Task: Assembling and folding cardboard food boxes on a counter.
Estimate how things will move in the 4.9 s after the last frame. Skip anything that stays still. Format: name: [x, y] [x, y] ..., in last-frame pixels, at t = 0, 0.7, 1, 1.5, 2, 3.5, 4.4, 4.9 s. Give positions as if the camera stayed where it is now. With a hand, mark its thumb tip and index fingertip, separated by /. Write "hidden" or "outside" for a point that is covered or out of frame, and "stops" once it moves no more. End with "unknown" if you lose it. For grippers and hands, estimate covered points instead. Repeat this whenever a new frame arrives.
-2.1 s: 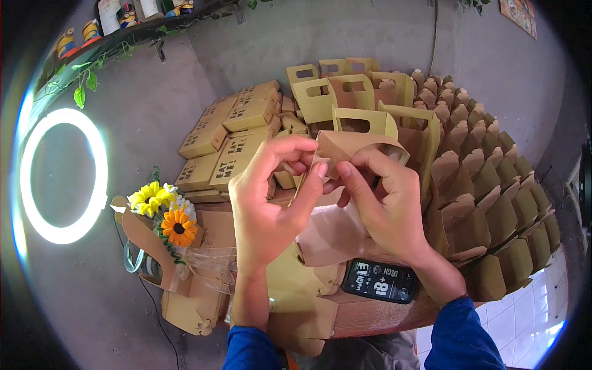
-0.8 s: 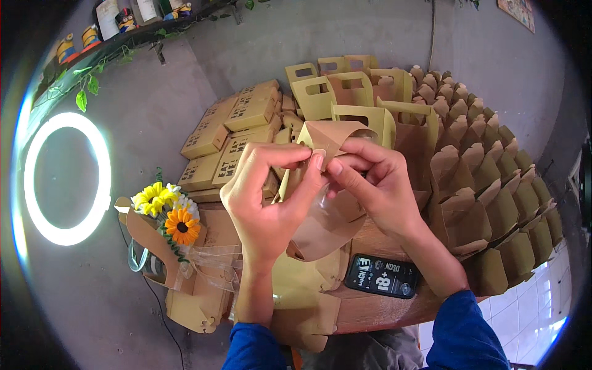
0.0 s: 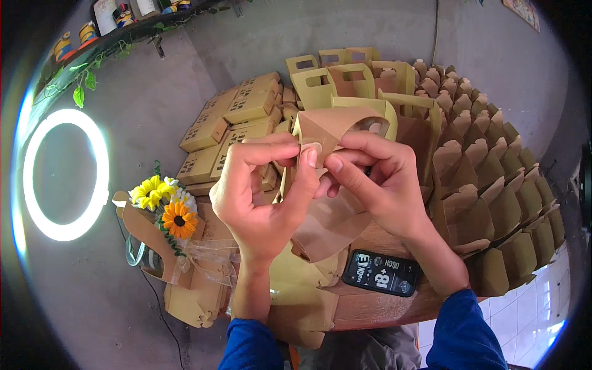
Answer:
kraft EAT ME food box: [338, 176] [344, 181] [350, 178] [356, 181] [361, 169] [360, 177] [372, 172] [341, 167]
left hand: [309, 152]/[289, 149] [309, 152]/[287, 146] [319, 156]/[302, 149] [319, 152]/[306, 151] [315, 148]/[304, 140] [327, 152]/[330, 135] [325, 145]/[322, 132] [297, 142]/[290, 136]
right hand: [333, 164]/[322, 147] [331, 169]/[326, 152] [330, 167]/[330, 150] [333, 164]/[332, 149] [336, 156]/[334, 147] [338, 147]/[337, 147] [338, 151]/[341, 143] [316, 220]/[315, 175]

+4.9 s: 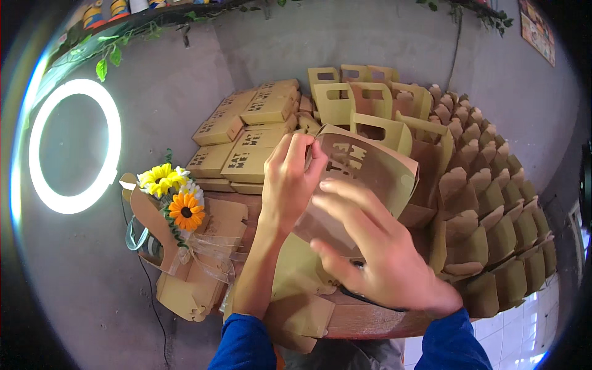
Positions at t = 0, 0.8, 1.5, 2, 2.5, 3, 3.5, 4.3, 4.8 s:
kraft EAT ME food box: [356, 180] [343, 124] [326, 131] [320, 137] [314, 139] [311, 140] [310, 143] [307, 140] [354, 179]
left hand: [317, 151]/[312, 145] [259, 170]/[287, 130] [308, 170]/[272, 102] [302, 146]/[280, 110] [280, 134]/[278, 113] [274, 127]/[273, 102] [262, 121]/[279, 103] [270, 131]/[286, 115] [355, 187]/[349, 125]
right hand: [331, 228]/[337, 185] [447, 133]/[449, 94] [373, 190]/[383, 131] [349, 205]/[344, 152] [348, 204]/[345, 151] [344, 205]/[343, 150] [328, 218]/[329, 151] [316, 219]/[318, 160] [351, 295]/[379, 122]

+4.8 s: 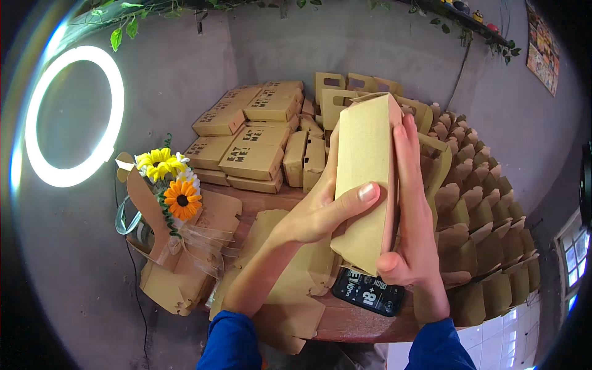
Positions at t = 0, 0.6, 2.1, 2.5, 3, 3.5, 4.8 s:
kraft EAT ME food box: [368, 180] [333, 144] [261, 119] stops
left hand: [371, 187]/[362, 131] [335, 152]/[355, 128] [327, 222]/[278, 75] [327, 243]/[310, 105] [333, 250]/[340, 150] [351, 264]/[377, 197] [325, 238]/[322, 216]
right hand: [365, 288]/[398, 130] [358, 206]/[389, 127] [262, 139]/[264, 109] [268, 134]/[262, 115] [265, 134]/[263, 112] [279, 89]/[285, 73] [394, 320]/[403, 307]

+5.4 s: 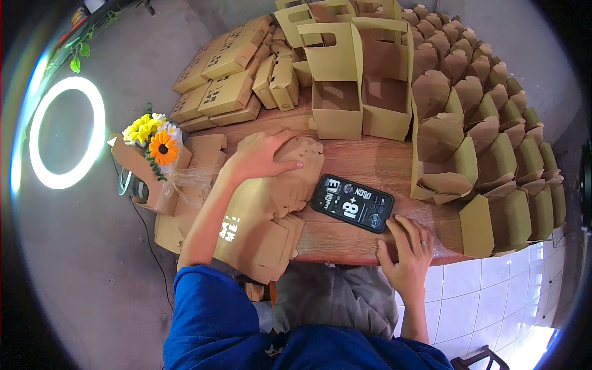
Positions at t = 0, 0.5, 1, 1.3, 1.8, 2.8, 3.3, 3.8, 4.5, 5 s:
die-cut kraft box blank with glossy lining: [259, 203] [254, 204] [244, 201] [238, 198] [233, 199] [251, 194] [259, 193] [262, 193] [253, 187] [268, 185]
left hand: [298, 167]/[297, 134] [305, 176]/[293, 139] [311, 178]/[305, 145] [312, 170]/[302, 139] [298, 159]/[289, 144] unknown
right hand: [383, 243]/[392, 224] [388, 242]/[393, 223] [393, 242]/[394, 223] [394, 241]/[396, 222] [394, 242]/[397, 223] [395, 240]/[397, 222] [392, 241]/[395, 223] [398, 240]/[400, 222] [384, 241]/[391, 226] [387, 246]/[393, 232]

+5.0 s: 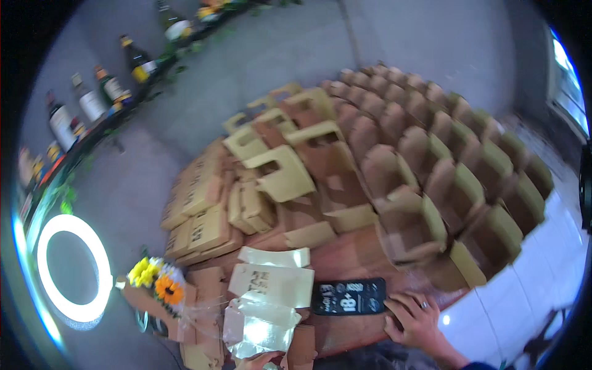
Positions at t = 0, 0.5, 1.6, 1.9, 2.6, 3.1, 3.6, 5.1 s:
die-cut kraft box blank with glossy lining: [265, 303] [263, 302] [260, 309] [262, 311] [265, 315] [261, 316] [261, 314] [255, 319]
left hand: outside/[280, 353] outside/[277, 357] outside/[289, 366] outside/[295, 369] outside/[309, 365] outside/[307, 362] outside/[303, 365] outside/[301, 356]
right hand: [389, 314]/[389, 302] [384, 312]/[382, 298] [388, 315]/[384, 300] [372, 341]/[367, 332] outside/[318, 363] [326, 366]/[319, 359] [324, 367]/[318, 361] [315, 367]/[308, 363]

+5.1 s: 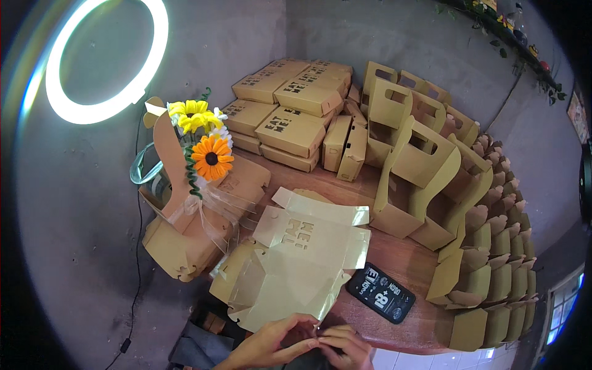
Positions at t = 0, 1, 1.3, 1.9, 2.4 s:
die-cut kraft box blank with glossy lining: [296, 261] [305, 256] [311, 255] [314, 253] [331, 256]
left hand: [318, 345]/[318, 327] [311, 332]/[307, 326] [309, 327]/[307, 324] [333, 318]/[339, 319] [342, 317]/[345, 308]
right hand: [318, 344]/[322, 339] [319, 344]/[315, 333] [315, 341]/[319, 333] [339, 320]/[349, 319] [354, 315]/[365, 309]

